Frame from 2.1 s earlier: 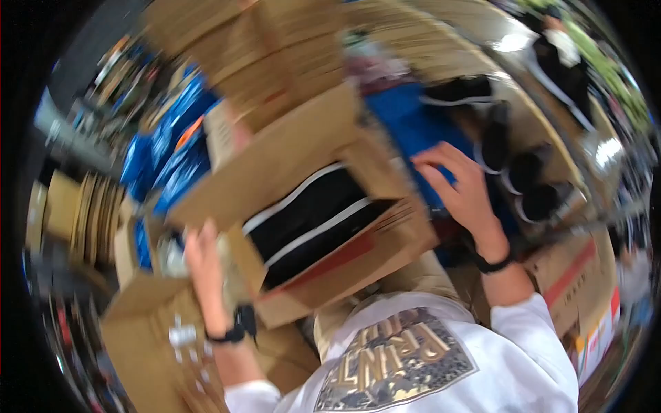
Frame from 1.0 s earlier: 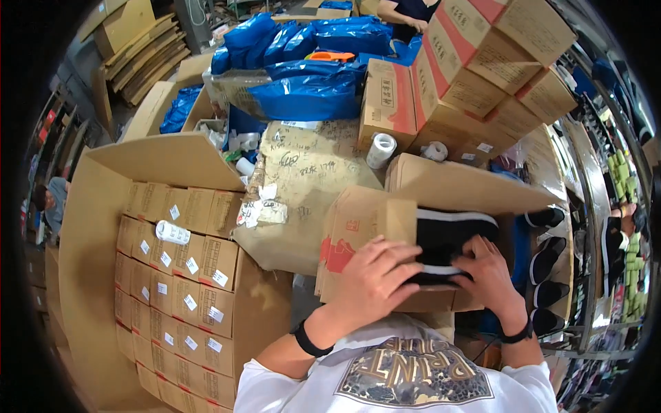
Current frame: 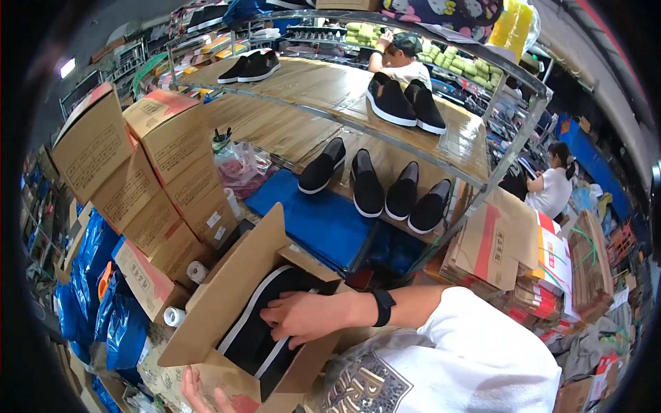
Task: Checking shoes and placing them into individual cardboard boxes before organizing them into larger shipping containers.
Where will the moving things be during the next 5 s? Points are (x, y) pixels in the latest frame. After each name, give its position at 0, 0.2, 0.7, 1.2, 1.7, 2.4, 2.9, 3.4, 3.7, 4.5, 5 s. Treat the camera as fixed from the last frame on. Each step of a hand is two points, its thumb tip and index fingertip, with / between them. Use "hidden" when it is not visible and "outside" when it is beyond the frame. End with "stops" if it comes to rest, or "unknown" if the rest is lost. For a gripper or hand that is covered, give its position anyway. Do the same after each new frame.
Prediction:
brown shoebox with red stripe: (253, 320) (255, 317) (251, 314) (247, 320) (246, 317) (252, 312) (260, 314) (278, 327) (267, 318) (253, 316) outside
black slip-on shoe with black sole: (281, 356) (281, 354) (275, 338) (266, 335) (262, 337) (266, 341) (298, 335) hidden hidden hidden hidden
black slip-on shoe with black sole: (253, 315) (254, 312) (246, 313) (231, 322) (228, 325) (240, 316) (270, 316) hidden hidden hidden hidden
left hand: (219, 388)/(185, 370) (230, 379)/(191, 366) (255, 370)/(207, 353) (248, 371)/(204, 355) (256, 371)/(201, 357) (259, 372)/(205, 362) (193, 383)/(173, 364) (219, 384)/(216, 376) (262, 375)/(220, 330) (241, 358)/(204, 356) unknown
right hand: (297, 348)/(287, 335) (293, 350)/(283, 336) (275, 327)/(268, 316) (258, 315)/(254, 306) (254, 313)/(250, 304) (282, 337)/(256, 323) (296, 254)/(289, 233) (292, 254)/(287, 254) (308, 308)/(275, 284) (304, 253)/(289, 224) (240, 372)/(194, 350)

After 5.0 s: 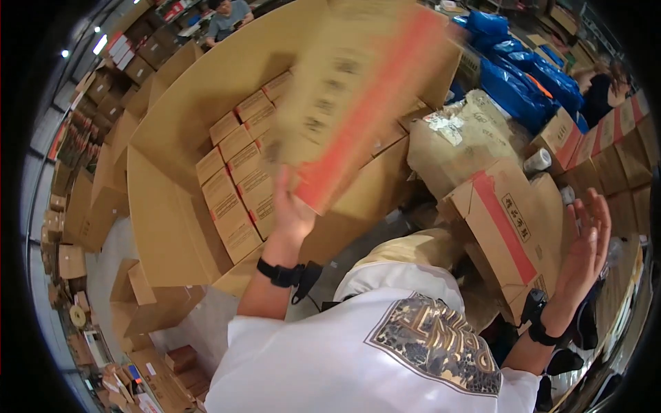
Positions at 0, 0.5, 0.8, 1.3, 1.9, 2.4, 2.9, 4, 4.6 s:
brown shoebox with red stripe: (356, 103) (257, 137) hidden hidden hidden hidden hidden hidden hidden
brown shoebox with red stripe: (511, 232) (511, 232) (511, 232) (511, 232) (521, 235) (540, 213) (537, 197) (549, 223) (530, 132)
left hand: (290, 163)/(313, 151) (295, 164)/(295, 150) (474, 200)/(490, 181) (474, 194)/(495, 180) (469, 177)/(480, 169) (522, 129)/(524, 119) (528, 141)/(530, 125) (547, 171)/(555, 161) (451, 115)/(456, 108)
right hand: (593, 230)/(595, 196) (542, 283)/(547, 271) (516, 312)/(544, 283) (543, 301)/(545, 298) (541, 297)/(543, 296) (590, 266)/(599, 262) (571, 233)/(567, 240) (574, 229)/(583, 214) (593, 263)/(604, 256)

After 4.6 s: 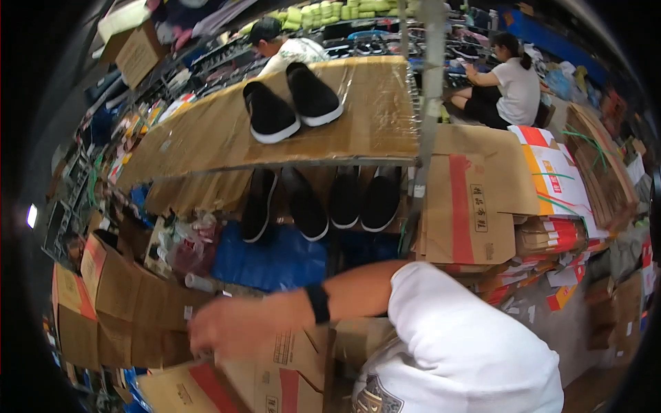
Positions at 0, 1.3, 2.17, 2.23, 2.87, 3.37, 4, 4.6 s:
brown shoebox with red stripe: (191, 390) (225, 396) (224, 406) (216, 400) (226, 398) (242, 385) (244, 384) outside
black slip-on shoe with black sole: (258, 204) (250, 208) (255, 376) (253, 383) (256, 397) hidden hidden hidden
black slip-on shoe with black sole: (305, 204) (283, 280) (189, 399) (221, 403) (232, 401) hidden hidden hidden
left hand: outside outside outside/(241, 404) outside outside outside outside outside
right hand: (220, 363)/(201, 352) (291, 259)/(273, 257) (215, 381)/(206, 381) (229, 379)/(219, 384) (212, 331)/(218, 328) (237, 354)/(224, 352) (271, 356)/(248, 356) (262, 392)/(218, 370)

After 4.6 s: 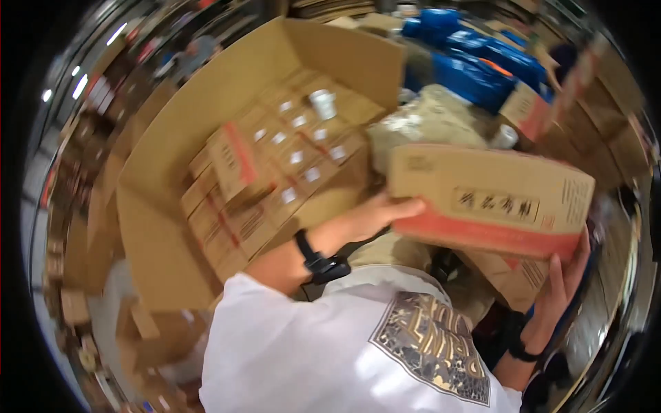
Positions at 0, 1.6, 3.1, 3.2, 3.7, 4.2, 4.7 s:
brown shoebox with red stripe: (511, 274) (511, 274) (522, 237) (527, 233) (579, 185) (526, 195) (544, 221)
left hand: (417, 200)/(428, 202) (167, 203)/(176, 203) (430, 187)/(449, 176) (424, 180)/(440, 169) (472, 120)/(470, 87) (472, 140)/(484, 103) (502, 150)/(525, 125)
right hand: (558, 252)/(581, 221) (414, 218)/(414, 217) (501, 290)/(523, 259) (511, 281)/(522, 262) (588, 239)/(595, 226) (592, 209)/(599, 201) (560, 219)/(577, 198)

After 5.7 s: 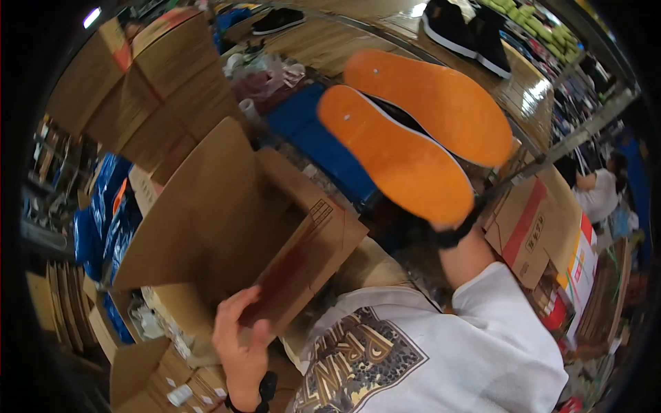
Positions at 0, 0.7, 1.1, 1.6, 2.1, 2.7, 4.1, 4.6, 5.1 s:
brown shoebox with red stripe: (222, 243) (188, 276) (188, 276) (188, 276) (215, 268) (208, 266) hidden hidden hidden
black slip-on shoe with orange sole: (398, 155) (165, 246) (256, 265) (246, 271) hidden hidden hidden hidden hidden
black slip-on shoe with orange sole: (434, 103) (327, 223) (199, 272) (222, 249) hidden hidden hidden hidden hidden
roll of white labels: (199, 192) (199, 192) (199, 192) (199, 192) (199, 192) (199, 192) (199, 192) (202, 191) (177, 200)
left hand: (267, 321)/(249, 292) (202, 310)/(183, 280) (246, 306)/(241, 280) (166, 312)/(151, 296) (229, 310)/(195, 261) (204, 308)/(185, 292) (217, 367)/(194, 354) (241, 366)/(224, 354) (210, 346)/(189, 335)
right hand: (414, 152)/(403, 150) (315, 202)/(276, 192) (236, 242)/(222, 240) (273, 174)/(261, 146) (290, 239)/(251, 207) (292, 203)/(281, 172) unknown

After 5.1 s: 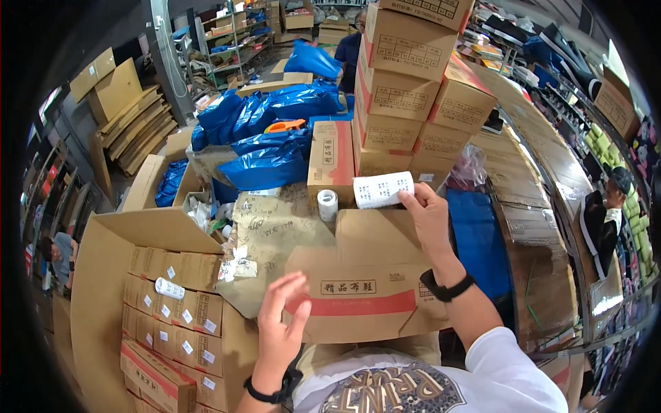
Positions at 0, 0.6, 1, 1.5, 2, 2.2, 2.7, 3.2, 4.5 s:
roll of white labels: (383, 189) (355, 241) (356, 242) (354, 242) (354, 249) (353, 250) (347, 258) (311, 258) (318, 261)
small white sticker label: hidden hidden hidden hidden hidden (355, 276) (377, 265) outside outside
small white sticker label: hidden hidden hidden hidden hidden hidden (333, 228) outside (386, 52)
left hand: (309, 302)/(302, 279) (347, 258)/(336, 225) (344, 260)/(342, 231) (346, 254)/(346, 234) (346, 261)/(350, 243) (345, 263)/(344, 240) (318, 261)/(336, 245) (296, 269)/(296, 250) (315, 266)/(308, 245)
right hand: (396, 197)/(399, 193) (383, 243)/(382, 236) (381, 238)/(380, 237) (377, 245)/(381, 229) (374, 252)/(381, 244) (374, 262)/(379, 256) (379, 232)/(372, 209) (415, 9)/outside (333, 255)/(309, 237)

